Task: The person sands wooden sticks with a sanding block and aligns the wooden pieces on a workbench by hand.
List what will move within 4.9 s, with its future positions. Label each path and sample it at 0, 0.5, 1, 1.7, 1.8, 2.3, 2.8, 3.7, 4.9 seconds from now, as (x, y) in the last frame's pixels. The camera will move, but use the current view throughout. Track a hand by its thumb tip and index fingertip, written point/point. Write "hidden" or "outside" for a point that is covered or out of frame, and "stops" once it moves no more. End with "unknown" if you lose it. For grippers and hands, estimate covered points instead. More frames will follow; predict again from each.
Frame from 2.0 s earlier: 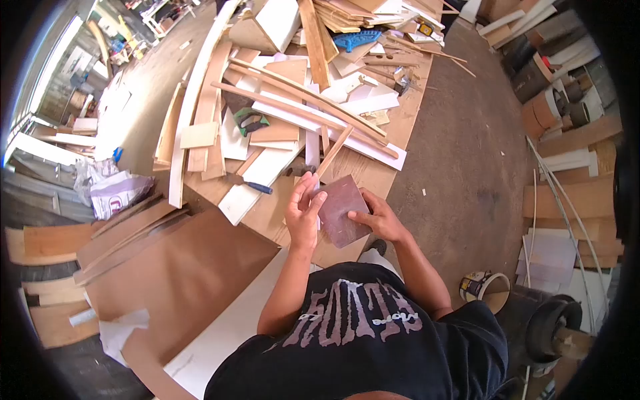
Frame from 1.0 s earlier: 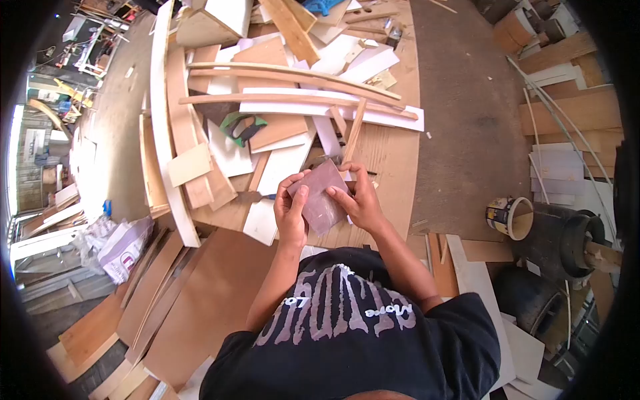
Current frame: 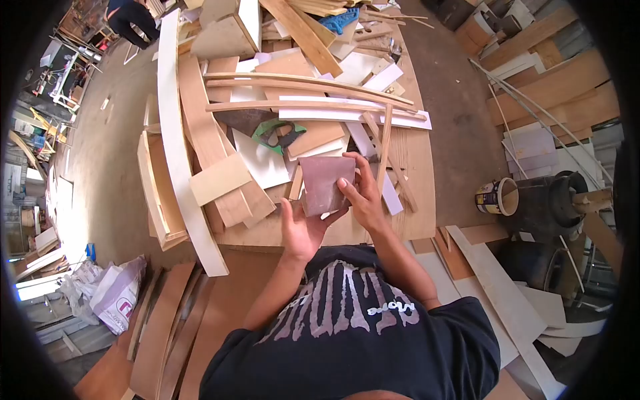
reddish-brown sandpaper piece: (326, 184) (341, 207) (354, 202) (339, 197) (343, 194) (375, 193) stops
long pale wooden stick: (384, 150) (384, 150) (384, 150) (406, 146) (421, 135) (429, 147) (483, 171) (493, 185) (486, 188)
left hand: (285, 201)/(319, 178) (301, 194)/(337, 180) (333, 192)/(349, 174) (319, 187)/(330, 170) (321, 183)/(336, 166) (350, 174)/(374, 157) (363, 184)/(363, 158) (369, 186)/(368, 165) (368, 187)/(367, 164)
right hand: (340, 180)/(344, 157) (353, 195)/(347, 178) (367, 181)/(367, 166) (410, 153)/(398, 148) (433, 141)/(414, 130) (448, 130)/(443, 136) (454, 165)/(433, 185) (457, 173)/(431, 191) (455, 178)/(429, 192)

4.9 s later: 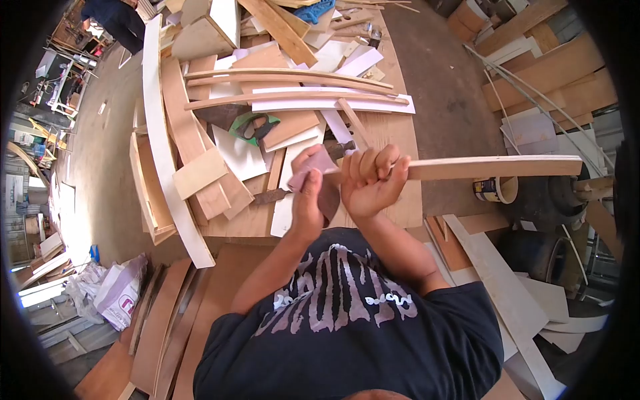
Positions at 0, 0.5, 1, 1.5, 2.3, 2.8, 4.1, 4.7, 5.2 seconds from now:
reddish-brown sandpaper piece: (319, 177) (312, 174) (314, 176) (311, 166) (322, 175) (317, 168) (316, 179) (310, 177) (313, 169)
long pale wooden stick: (455, 168) (441, 226) (453, 177) (446, 216) (414, 142) (426, 172) (408, 143) (413, 137) (430, 128)
left hand: (311, 171)/(316, 148) (296, 163)/(304, 146) (319, 174)/(310, 149) (307, 161)/(313, 148) (307, 160)/(321, 137) (298, 153)/(311, 132) (289, 148)/(333, 139) (281, 148)/(320, 135) (294, 152)/(314, 133)
right hand: (409, 157)/(380, 174) (369, 193)/(355, 190) (357, 164)/(350, 171) (352, 184)/(346, 186) (411, 129)/(396, 145) (410, 152)/(379, 155) (381, 162)/(383, 145) (384, 144)/(380, 138) (374, 131)/(374, 139)

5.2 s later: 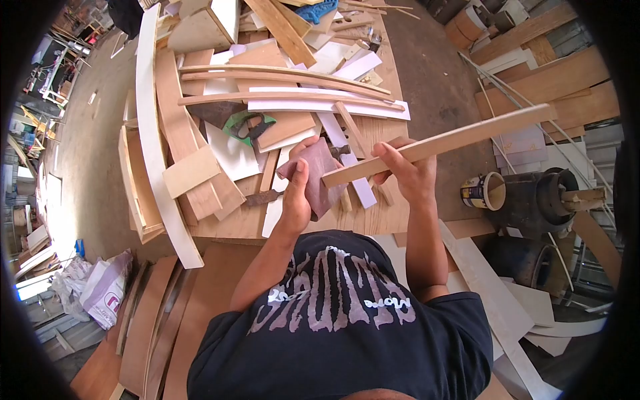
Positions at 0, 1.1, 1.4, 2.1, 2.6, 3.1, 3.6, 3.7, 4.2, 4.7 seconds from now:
long pale wooden stick: (438, 144) (400, 145) (405, 145) (387, 129) (418, 139) (434, 154) (434, 153) (434, 151) (443, 150) (446, 160)
left hand: (299, 158)/(317, 139) (288, 166)/(319, 142) (294, 170)/(321, 144) (329, 187)/(332, 154) (303, 173)/(309, 146) (300, 168)/(307, 145) (294, 162)/(306, 143) (297, 165)/(308, 146) (291, 162)/(311, 145) (292, 161)/(311, 145)
right hand: (381, 142)/(379, 149) (378, 142)/(370, 151) (385, 139)/(378, 151) (366, 131)/(364, 143) (372, 139)/(369, 148) (367, 158)/(366, 160) (366, 159)/(363, 162) (364, 157)/(362, 158) (364, 161)/(365, 167) (361, 154)/(363, 154)

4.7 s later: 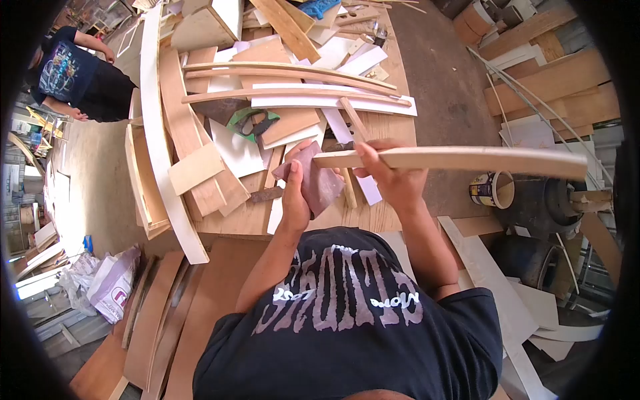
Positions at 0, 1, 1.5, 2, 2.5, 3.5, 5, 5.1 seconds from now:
reddish-brown sandpaper piece: (316, 180) (321, 183) (326, 184) (316, 180) (331, 194) (309, 175) (328, 167) (332, 171)
long pale wooden stick: (448, 158) (450, 153) (464, 159) (464, 169) (463, 169) (449, 164) (461, 142) (447, 134)
left hand: (291, 159)/(310, 143) (298, 162)/(317, 147) (305, 165)/(323, 148) (300, 165)/(321, 147) (318, 175)/(331, 157) (288, 159)/(306, 143) (304, 149)/(321, 133) (310, 153)/(325, 138)
right hand: (359, 151)/(362, 152) (360, 149)/(362, 158) (397, 150)/(388, 171) (393, 157)/(386, 178) (401, 150)/(393, 170) (386, 157)/(377, 176) (442, 132)/(433, 153) (439, 121)/(433, 142)

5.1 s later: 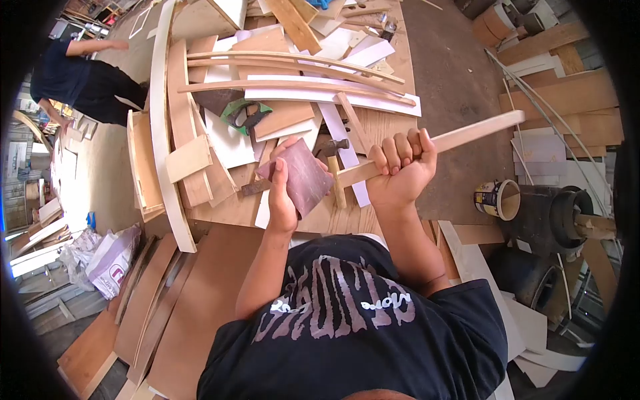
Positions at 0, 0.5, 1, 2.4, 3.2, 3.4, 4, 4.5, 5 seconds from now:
reddish-brown sandpaper piece: (303, 177) (261, 185) (237, 209) (224, 195) (223, 195) (238, 191) (286, 179) stops
long pale wooden stick: (436, 145) (386, 163) (330, 222) (314, 236) (386, 173) (323, 140) (287, 153) (296, 166) (296, 166)
left hand: (278, 157)/(300, 140) (250, 170)/(274, 150) (234, 190)/(252, 179) (216, 184)/(239, 177) (212, 178)/(228, 167) (238, 178)/(244, 169) (298, 193)/(280, 160) (320, 184)/(297, 155) (344, 148)/(331, 133)
right hand: (428, 130)/(419, 154) (364, 151)/(353, 174) (270, 193)/(270, 207) (240, 213)/(243, 226) (331, 183)/(322, 196) (324, 190)/(328, 193) (312, 193)/(316, 179) (370, 150)/(374, 140) (355, 152)/(358, 138)

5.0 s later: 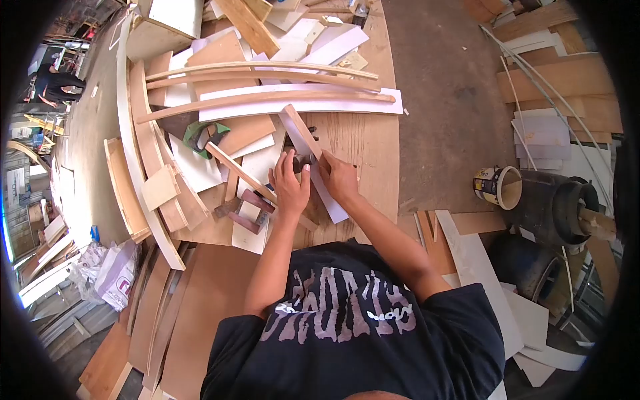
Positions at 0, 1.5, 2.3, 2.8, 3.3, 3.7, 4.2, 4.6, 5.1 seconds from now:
black pliers: hidden (354, 137) (441, 101) (447, 5) outside outside outside outside outside
left hand: (307, 167)/(292, 150) (338, 157)/(314, 146) (448, 100)/(443, 94) (446, 3)/(443, 3) outside outside outside outside (492, 37)/(488, 37)
right hand: (322, 169)/(324, 152) (372, 147)/(372, 127) (454, 109)/(451, 106) (457, 11)/outside outside outside outside outside (490, 19)/(486, 19)

